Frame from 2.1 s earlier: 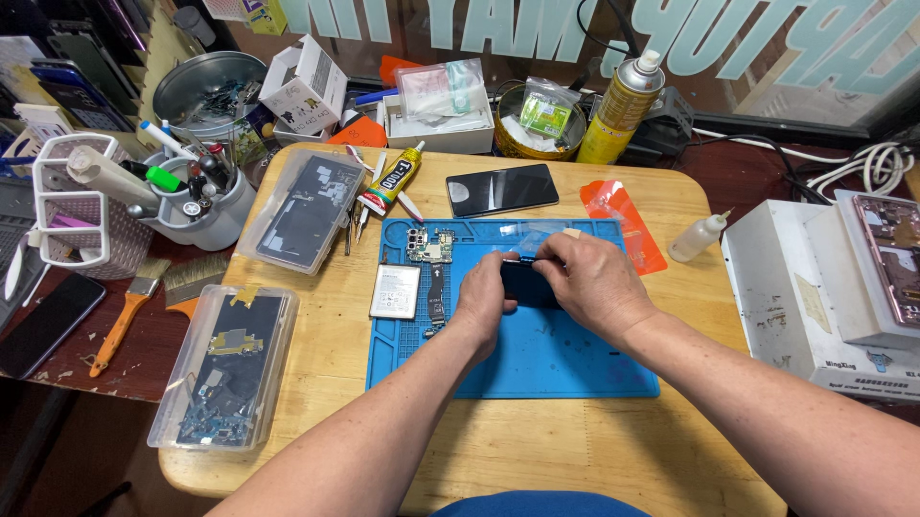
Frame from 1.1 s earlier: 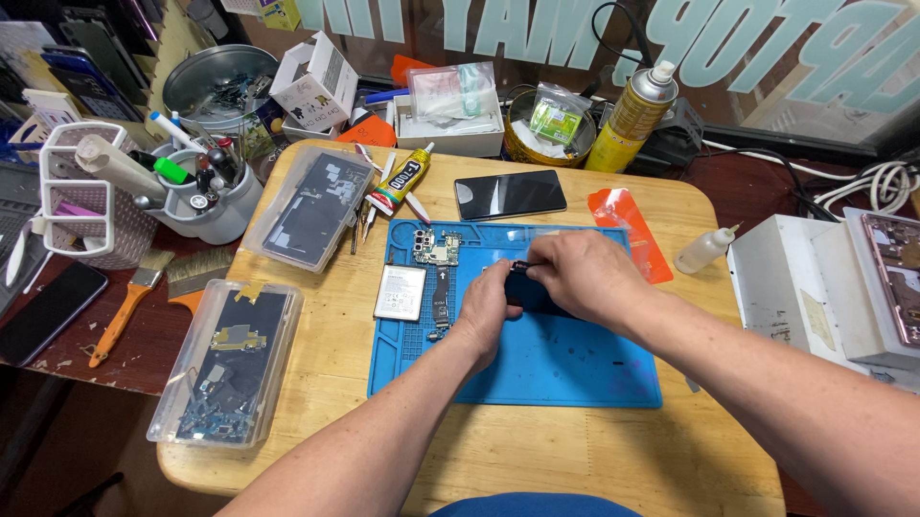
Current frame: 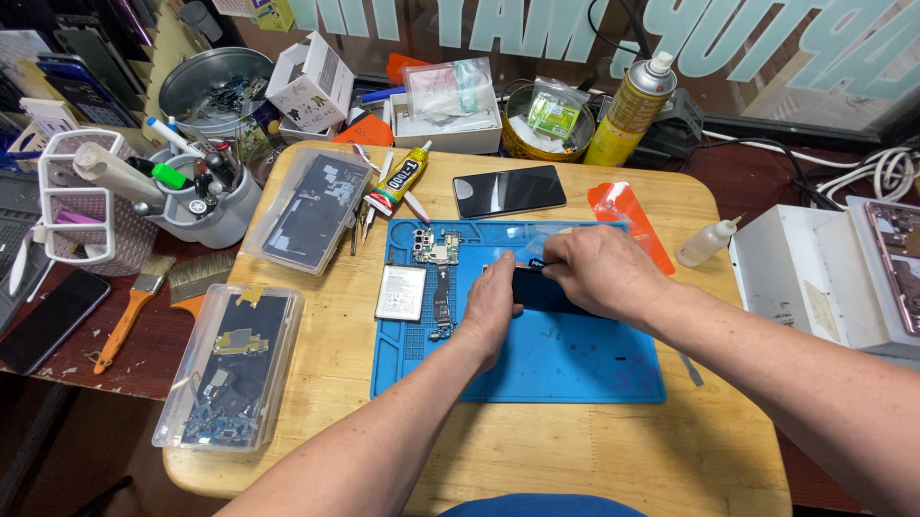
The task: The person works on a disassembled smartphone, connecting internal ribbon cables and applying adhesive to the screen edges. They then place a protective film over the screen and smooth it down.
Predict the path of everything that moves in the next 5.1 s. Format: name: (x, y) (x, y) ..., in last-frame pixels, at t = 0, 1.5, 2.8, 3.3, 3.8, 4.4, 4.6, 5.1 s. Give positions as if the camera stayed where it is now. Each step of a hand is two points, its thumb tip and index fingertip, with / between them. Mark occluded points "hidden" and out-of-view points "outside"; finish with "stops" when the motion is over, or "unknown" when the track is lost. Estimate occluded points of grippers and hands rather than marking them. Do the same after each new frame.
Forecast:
black smartphone screen assembly: (563, 293) (575, 292) (564, 286) (569, 289) (578, 294) stops
small clear squeeze bottle: (706, 243) (698, 255) (600, 248) (700, 215) (686, 228) (686, 228) (694, 213) (697, 202)
small dark pry card: (540, 264) (549, 258) (542, 245) (542, 253) (549, 268) stops
left hand: (505, 255)/(522, 272) (511, 253)/(527, 264) (510, 241)/(508, 261) (508, 249)/(513, 257) (512, 268)/(531, 284) (522, 264)/(534, 279) stops
right hand: (548, 274)/(556, 268) (702, 243)/(712, 241) (594, 270)/(598, 238) (686, 212)/(695, 190) (706, 264)/(723, 235) (657, 252)/(709, 240) (670, 223)/(700, 211) (646, 270)/(678, 252)

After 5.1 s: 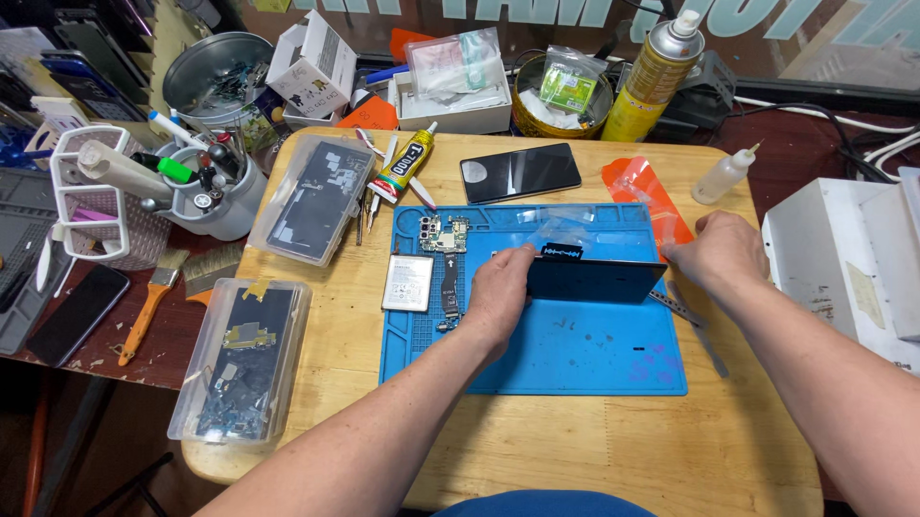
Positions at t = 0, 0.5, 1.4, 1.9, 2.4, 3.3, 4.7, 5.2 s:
black smartphone screen assembly: (594, 280) (589, 281) (596, 280) (601, 286) (600, 289) (596, 287) (596, 299) (562, 300)
orange plastic film: (650, 205) (647, 204) (793, 235) (813, 271) (607, 338) (545, 336) (579, 327) (570, 367)
small dark pry card: (561, 251) (559, 253) (564, 247) (563, 253) (567, 256) (561, 251) (546, 242) (520, 227)
left hand: (529, 249)/(542, 265) (527, 248)/(541, 270) (550, 255)/(554, 243) (563, 253)/(557, 253) (561, 252)/(553, 254) (561, 248)/(553, 251) (544, 243)/(543, 245) (507, 222)/(510, 231)
right hand: (664, 251)/(700, 231) (664, 245)/(684, 245) (768, 180)/(777, 162) (755, 148)/(736, 144) (609, 252)/(595, 245) (604, 252)/(596, 241) (587, 278)/(586, 270) (568, 305)/(569, 292)

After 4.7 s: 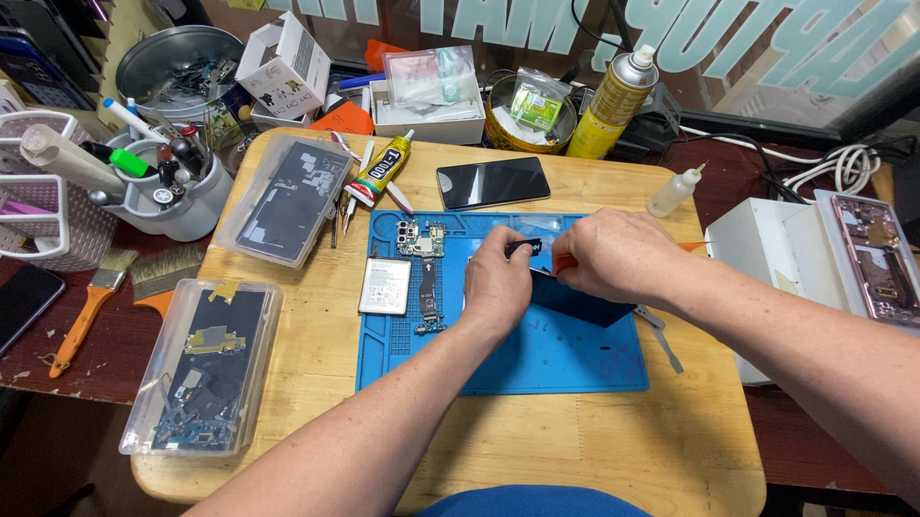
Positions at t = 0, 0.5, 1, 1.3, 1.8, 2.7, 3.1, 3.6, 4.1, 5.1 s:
black smartphone screen assembly: (575, 299) (546, 299) (550, 320) (557, 318) (584, 273) (622, 285) (622, 287) (621, 289) (626, 289) (548, 309)
orange plastic film: (681, 247) (652, 289) (654, 346) (669, 352) (637, 309) (653, 307) (658, 304) (672, 304) (677, 305) (643, 312)
small dark pry card: (526, 247) (500, 234) (484, 248) stops
left hand: (525, 248)/(523, 250) (489, 228)/(491, 237) (475, 232)/(472, 236) (470, 230)/(467, 226) (607, 193)/(579, 224) (655, 236)/(629, 236) (655, 240)/(627, 241) (654, 243)/(626, 241) (657, 242)/(630, 242) (592, 321)/(526, 258)
right hand: (567, 279)/(566, 272) (551, 304)/(551, 292) (559, 342)/(565, 354) (570, 339)/(577, 354) (619, 285)/(622, 277) (648, 290)/(646, 289) (650, 289)/(645, 290) (659, 282)/(656, 278) (664, 282)/(657, 276) (685, 224)/(706, 210)

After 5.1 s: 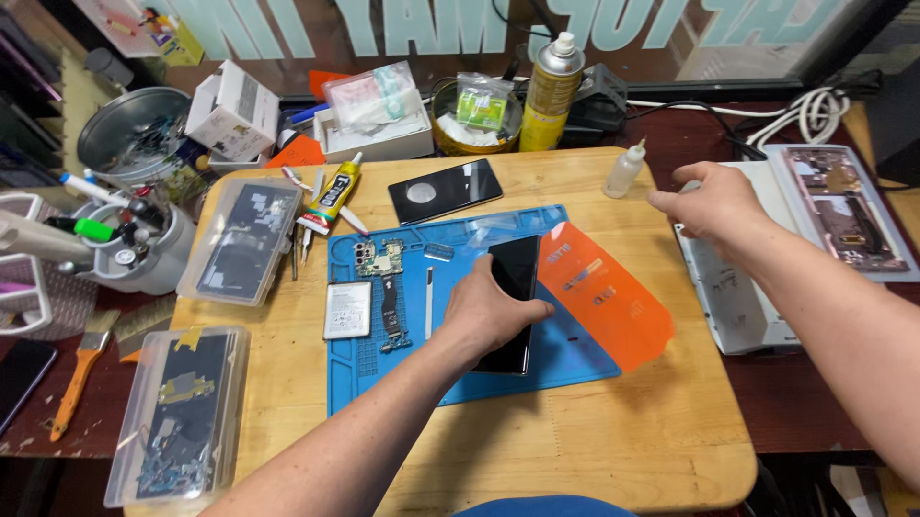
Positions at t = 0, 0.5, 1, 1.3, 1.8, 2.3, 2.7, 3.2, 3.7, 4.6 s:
black smartphone screen assembly: (509, 304) (502, 309) (501, 312) (500, 314) (501, 319) (498, 320) (503, 317) (532, 245) (542, 269) (552, 270)
small clear squeeze bottle: (624, 171) (635, 176) (604, 269) (604, 271) (607, 278) (653, 222) (647, 202) stops
orange plastic film: (604, 294) (581, 315) (576, 322) (575, 323) (585, 335) (588, 334) (578, 326) (605, 254) (605, 274) (613, 290)
left hand: (550, 311)/(484, 256) (541, 319)/(502, 288) (537, 328)/(502, 293) (535, 333)/(501, 289) (535, 337)/(495, 279) (535, 337)/(500, 291) (536, 336)/(497, 282) (562, 291)/(507, 164) (568, 209)/(544, 207) (581, 221)/(554, 232)
right hand: (646, 196)/(671, 178) (622, 186)/(632, 166) (586, 285)/(595, 255) (591, 288)/(598, 255) (593, 293)/(601, 259) (642, 219)/(656, 190) (634, 216)/(667, 181) (576, 246)/(576, 237) (584, 263)/(585, 253) (593, 253)/(588, 247)

